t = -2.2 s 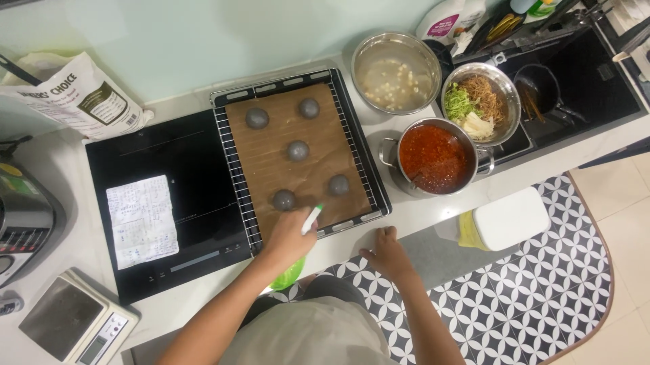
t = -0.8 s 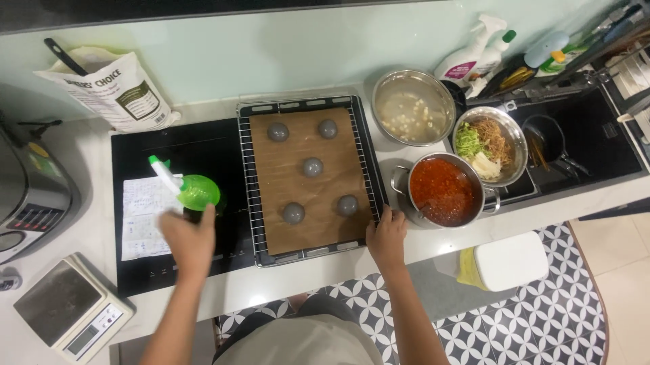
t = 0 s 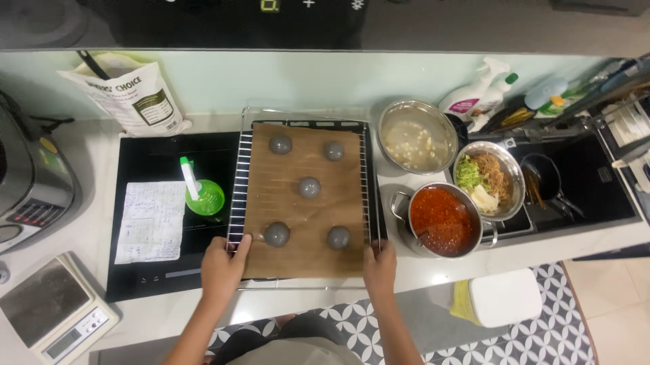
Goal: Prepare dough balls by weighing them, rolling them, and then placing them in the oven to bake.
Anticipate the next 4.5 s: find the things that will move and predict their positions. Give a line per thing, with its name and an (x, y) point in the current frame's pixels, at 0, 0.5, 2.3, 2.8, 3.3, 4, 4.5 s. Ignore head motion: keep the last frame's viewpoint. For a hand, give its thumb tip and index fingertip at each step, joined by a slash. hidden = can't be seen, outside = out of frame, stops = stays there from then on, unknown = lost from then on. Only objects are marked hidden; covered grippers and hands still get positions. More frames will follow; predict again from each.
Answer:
wire rack with baking liner and five dough balls: (306, 198) outside hidden outside outside outside outside
left hand: (247, 237)/(231, 251) (230, 320)/(203, 324) outside outside outside outside outside
right hand: (370, 249)/(376, 247) (417, 350)/(404, 318) unknown

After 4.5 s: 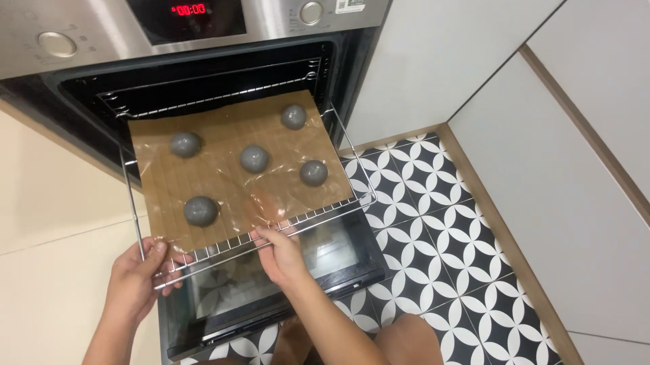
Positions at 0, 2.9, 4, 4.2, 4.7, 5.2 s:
wire rack with baking liner and five dough balls: (242, 172) (213, 14) hidden hidden hidden hidden
left hand: (159, 243)/(170, 246) (195, 300)/(205, 294) unknown
right hand: (260, 229)/(264, 215) (271, 178)/(252, 155) outside outside outside outside

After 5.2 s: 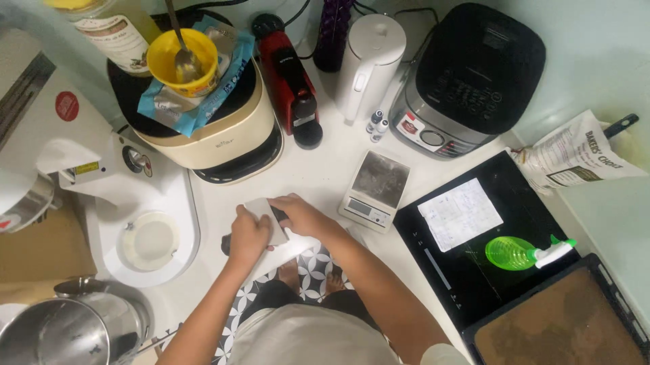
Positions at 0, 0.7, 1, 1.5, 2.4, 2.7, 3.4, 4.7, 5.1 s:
white dough scraper: (264, 219) (232, 234) (251, 248) (243, 238) (256, 245) (245, 254) (229, 257) (247, 239) (262, 248)
small portion of dark gray dough: (279, 214) (309, 188) (312, 194) stops
left hand: (266, 213)/(254, 215) (237, 236)/(227, 238) (254, 252)/(242, 245) (249, 240)/(235, 237) (267, 249)/(251, 244) (251, 257)/(237, 255) (233, 261)/(219, 261) (254, 240)/(240, 238) (266, 258)/(255, 251)
right hand: (279, 224)/(266, 196) (326, 209)/(324, 177) (310, 220)/(301, 205) (274, 252)/(269, 242) (296, 236)/(293, 223) (337, 215)/(337, 191) (257, 256)/(251, 247) (273, 249)/(270, 236) (276, 252)/(273, 243)

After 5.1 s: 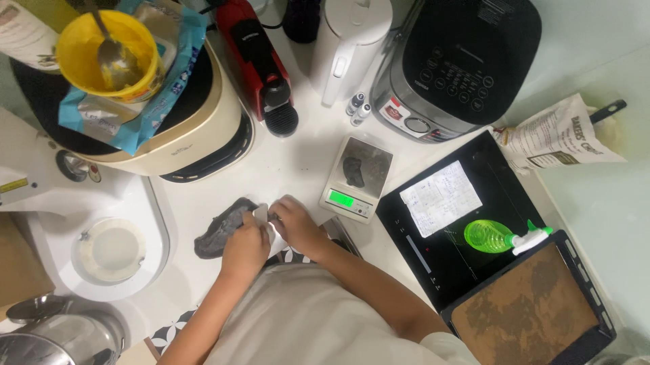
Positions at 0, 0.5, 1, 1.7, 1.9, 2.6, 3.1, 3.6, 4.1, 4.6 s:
white dough scraper: (261, 219) (254, 216) (263, 213) (221, 233) (225, 230) (254, 204) (220, 230) (233, 226) (238, 237) (236, 213)
left hand: (263, 229)/(250, 221) (256, 214)/(239, 207) (269, 218)/(257, 212) (224, 230)/(210, 234) (229, 228)/(209, 227) (258, 206)/(243, 200) (221, 231)/(206, 230) (240, 232)/(226, 227) (240, 239)/(224, 230) (244, 216)/(231, 219)
right hand: (273, 223)/(270, 213) (316, 191)/(319, 181) (279, 219)/(273, 203) (348, 160)/(353, 143) (350, 154)/(355, 137) (270, 208)/(266, 192) (251, 226)/(251, 216) (242, 232)/(240, 224) (334, 193)/(354, 160) (255, 224)/(248, 209)

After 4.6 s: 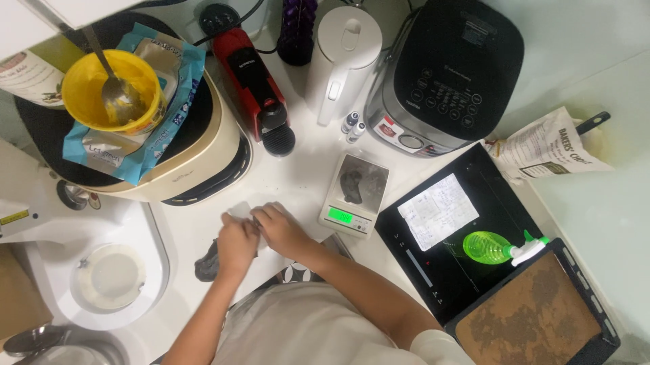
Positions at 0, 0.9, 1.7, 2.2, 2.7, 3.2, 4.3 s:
white dough scraper: (242, 217) (239, 220) (230, 270) stops
small portion of dark gray dough: (351, 187) (351, 187) (373, 219) (453, 287) outside outside outside
left hand: (250, 220)/(237, 224) (241, 220)/(218, 219) (334, 223)/(317, 181) (381, 261)/(386, 238) (390, 274)/(401, 256) (399, 292)/(407, 280) (377, 282)/(377, 261)
right hand: (261, 227)/(253, 212) (277, 218)/(268, 191) (335, 199)/(327, 159) (406, 195)/(323, 175) (467, 223)/(373, 191) (449, 218)/(335, 194) (447, 223)/(325, 206)

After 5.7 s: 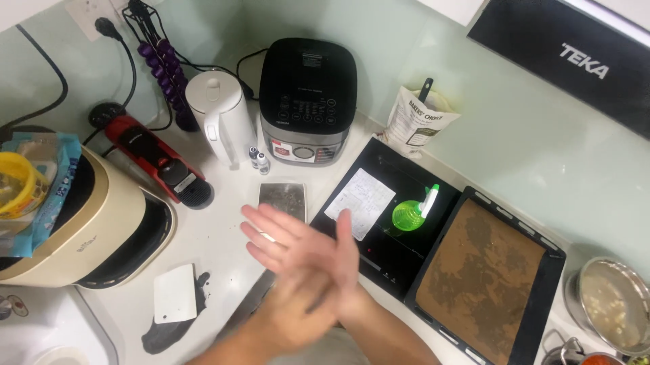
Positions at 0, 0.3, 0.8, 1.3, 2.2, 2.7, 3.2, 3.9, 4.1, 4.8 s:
small portion of dark gray dough: (317, 300) (309, 302) (305, 283) (295, 283) (287, 265) (303, 277) (315, 300) (295, 269) (306, 287) hidden
left hand: (334, 301)/(332, 282) (328, 306)/(323, 286) (321, 296)/(322, 278) (315, 285)/(309, 271) (317, 271)/(309, 258) (324, 285)/(321, 272) (331, 300)/(329, 283) (319, 285)/(312, 262) (335, 295)/(335, 282) (375, 321)/(364, 222)
right hand: (350, 212)/(255, 215) (339, 212)/(244, 224) (329, 220)/(241, 233) (332, 218)/(241, 235) (333, 214)/(243, 224) (355, 215)/(259, 213) (352, 217)/(256, 217) (348, 212)/(255, 218) (352, 207)/(258, 212) (376, 247)/(313, 184)

